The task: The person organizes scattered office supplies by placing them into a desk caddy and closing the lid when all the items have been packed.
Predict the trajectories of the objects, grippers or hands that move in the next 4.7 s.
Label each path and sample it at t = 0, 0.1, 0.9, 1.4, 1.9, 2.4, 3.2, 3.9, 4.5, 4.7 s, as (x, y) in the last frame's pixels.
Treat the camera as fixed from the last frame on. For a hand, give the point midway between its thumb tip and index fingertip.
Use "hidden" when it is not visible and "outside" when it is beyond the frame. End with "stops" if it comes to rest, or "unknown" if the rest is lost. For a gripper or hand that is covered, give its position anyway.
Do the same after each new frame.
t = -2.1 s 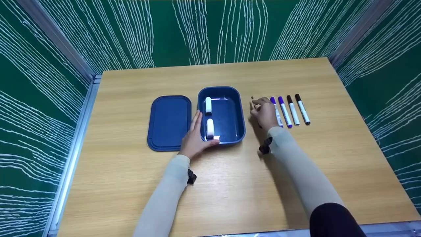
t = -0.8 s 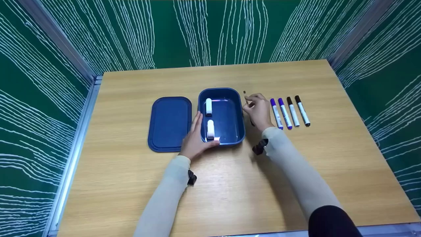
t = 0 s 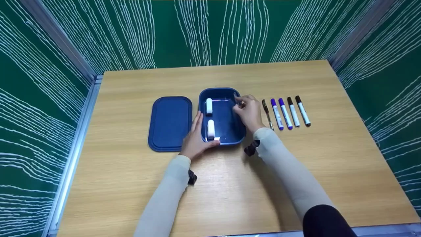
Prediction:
thin pen with dark ends: (239, 107) (237, 107) (227, 110) (222, 114) (220, 118) (217, 120) stops
right hand: (244, 100) (243, 101) (232, 103) (228, 106) (226, 111) (224, 114) (223, 115) (223, 115) (223, 113) (224, 110)

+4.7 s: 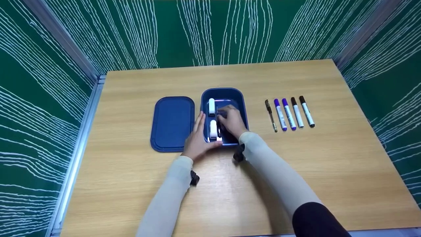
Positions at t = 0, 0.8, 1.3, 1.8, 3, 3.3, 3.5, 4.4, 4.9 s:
right hand: (226, 111) (251, 97) (278, 97) (278, 108) (276, 111) (276, 111) (276, 112) (276, 112) (272, 112)

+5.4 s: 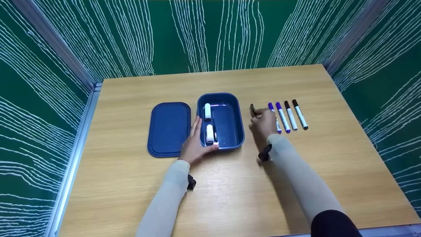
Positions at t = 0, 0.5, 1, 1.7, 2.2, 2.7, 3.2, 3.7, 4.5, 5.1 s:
black capped pen: (256, 117) (254, 113) (249, 111) (241, 113) (233, 113) (227, 116) (222, 120) (219, 124) stops
right hand: (261, 113) (258, 109) (254, 107) (245, 108) (238, 108) (232, 111) (228, 114) (226, 117) (224, 120) (224, 121)

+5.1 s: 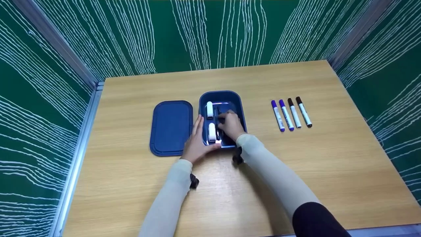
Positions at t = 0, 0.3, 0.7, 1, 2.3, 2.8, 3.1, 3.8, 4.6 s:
right hand: (227, 119) (226, 119) (226, 119) (226, 119) (234, 106) (259, 98) (278, 98) (284, 110) (283, 111)

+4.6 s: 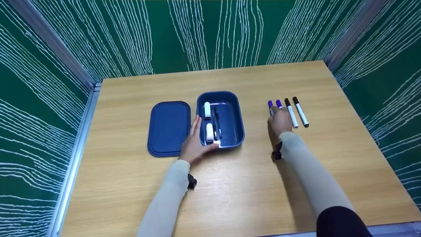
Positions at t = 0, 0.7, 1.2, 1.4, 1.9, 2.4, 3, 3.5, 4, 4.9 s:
white marker with purple cap: (274, 115) (272, 115) (272, 116) (271, 117) (270, 116) (269, 115) (265, 115) (261, 114) (257, 113) (244, 112)
right hand: (280, 111) (279, 111) (278, 112) (277, 112) (277, 111) (275, 110) (272, 109) (267, 108) (263, 107) (250, 106)

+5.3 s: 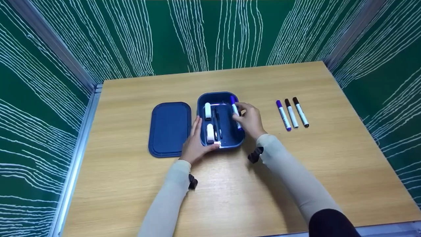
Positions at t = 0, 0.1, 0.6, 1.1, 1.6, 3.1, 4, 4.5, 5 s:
white marker with purple cap: (236, 113) (235, 113) (229, 114) (226, 117) (224, 118) (222, 122) stops
right hand: (243, 108) (242, 108) (236, 109) (232, 112) (230, 112) (229, 117) (228, 118) (227, 113) (233, 107)

